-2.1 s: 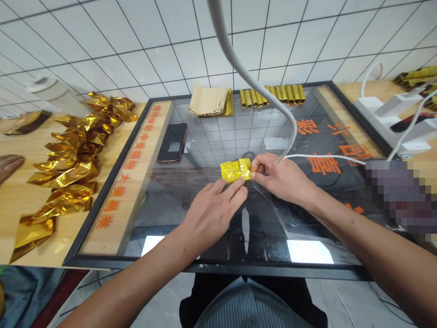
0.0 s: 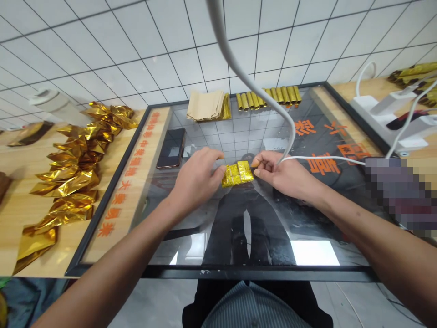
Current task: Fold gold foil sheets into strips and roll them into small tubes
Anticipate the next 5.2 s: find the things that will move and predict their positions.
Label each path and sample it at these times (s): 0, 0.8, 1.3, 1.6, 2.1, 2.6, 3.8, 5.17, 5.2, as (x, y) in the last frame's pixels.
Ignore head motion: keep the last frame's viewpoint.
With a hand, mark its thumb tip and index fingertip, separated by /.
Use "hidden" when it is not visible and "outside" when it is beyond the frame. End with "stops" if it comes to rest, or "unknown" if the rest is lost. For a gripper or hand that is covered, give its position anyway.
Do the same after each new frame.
small folded gold foil sheet: (238, 173) (239, 180) (237, 193) (237, 194) (238, 193) (243, 181) (248, 179) (246, 165) (246, 165)
left hand: (220, 167)/(223, 162) (237, 166)/(240, 159) (231, 175)/(235, 178) (235, 179)/(237, 176) (238, 175)/(256, 177) (228, 167)/(231, 171) (231, 170)/(237, 175) (230, 169)/(231, 174) (230, 170)/(231, 175)
right hand: (255, 172)/(256, 172) (255, 172)/(253, 171) (255, 172)/(254, 173) (256, 171)/(254, 173) (260, 169)/(255, 172) (261, 164)/(253, 166) (262, 169)/(260, 176) (265, 162)/(254, 158) (266, 161)/(254, 157)

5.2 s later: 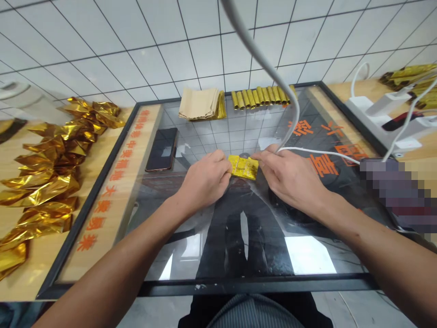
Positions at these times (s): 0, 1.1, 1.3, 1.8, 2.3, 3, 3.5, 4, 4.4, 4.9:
left hand: (226, 172)/(227, 177) (230, 176)/(231, 183) (231, 177)/(233, 182) (232, 175)/(229, 183) (231, 174)/(232, 180) (230, 175)/(232, 180) (235, 178)/(230, 183) (233, 176)/(230, 180) (233, 175)/(231, 180) (229, 174)/(228, 179)
right hand: (264, 163)/(251, 159) (251, 178)/(247, 178) (252, 177)/(251, 180) (252, 177)/(252, 179) (251, 175)/(252, 179) (255, 173)/(252, 175) (254, 172)/(252, 175) (254, 178)/(252, 178) (252, 174)/(254, 176) (252, 172)/(255, 174)

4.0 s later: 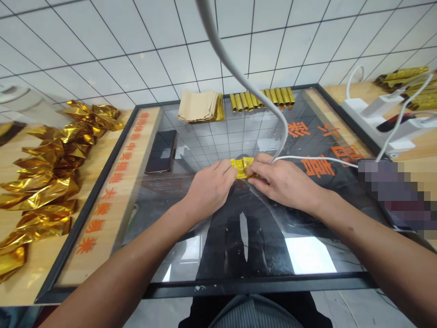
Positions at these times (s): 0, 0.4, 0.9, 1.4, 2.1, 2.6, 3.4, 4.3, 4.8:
left hand: (232, 177)/(229, 181) (232, 176)/(230, 181) (228, 175)/(227, 181) (227, 177)/(227, 181) (223, 177)/(225, 182) (224, 175)/(224, 182) (226, 172)/(223, 180) (221, 175)/(227, 176) (237, 181)/(235, 184)
right hand: (253, 179)/(251, 179) (251, 175)/(252, 177) (250, 173)/(253, 175) (252, 172)/(251, 174) (253, 170)/(254, 175) (251, 170)/(254, 175) (250, 168)/(254, 172) (251, 169)/(256, 170) (250, 169)/(256, 170)

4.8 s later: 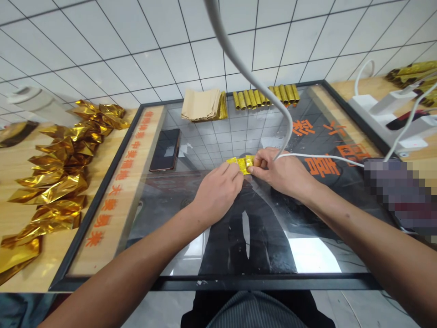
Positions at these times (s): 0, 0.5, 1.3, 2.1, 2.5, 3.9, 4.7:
left hand: (239, 179)/(237, 182) (248, 186)/(246, 175) (247, 186)/(245, 176) (246, 184)/(247, 175) (245, 185)/(248, 174) (242, 185)/(239, 179) (241, 186)/(241, 180)
right hand: (253, 167)/(259, 168) (254, 168)/(258, 169) (258, 166)/(261, 169) (258, 168)/(262, 167) (260, 168)/(262, 167) (261, 181)/(249, 171) (257, 183)/(248, 175)

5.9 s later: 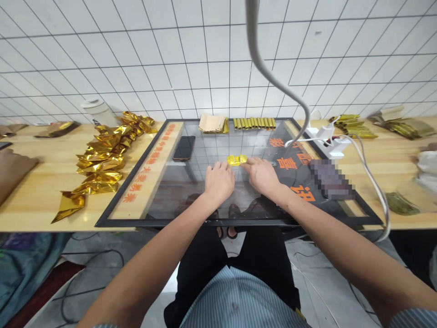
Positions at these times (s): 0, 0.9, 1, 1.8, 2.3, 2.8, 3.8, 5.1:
left hand: (233, 172)/(230, 170) (229, 173)/(230, 173) (230, 174)/(230, 173) (237, 175)/(234, 171) (237, 174)/(235, 165) (236, 174)/(233, 168) (230, 173)/(229, 169) (237, 179)/(239, 172)

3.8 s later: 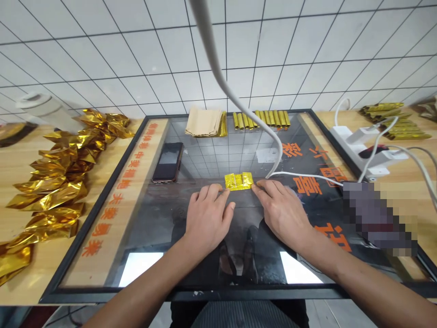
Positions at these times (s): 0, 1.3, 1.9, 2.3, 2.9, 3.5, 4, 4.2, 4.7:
small folded gold foil sheet: (238, 181) (239, 181) (239, 181) (239, 179) (238, 191) (234, 192) (237, 195) stops
left hand: (230, 203)/(229, 194) (241, 210)/(242, 197) (239, 209)/(237, 195) (232, 202)/(236, 189) (220, 196)/(234, 188) (221, 196)/(231, 183) (232, 207)/(231, 208) (236, 211)/(232, 209) (221, 193)/(224, 189)
right hand: (266, 198)/(251, 188) (256, 202)/(244, 190) (256, 201)/(246, 188) (262, 193)/(252, 186) (258, 193)/(248, 186) (257, 192)/(244, 182) (258, 196)/(245, 196) (258, 198)/(242, 197) (254, 191)/(244, 189)

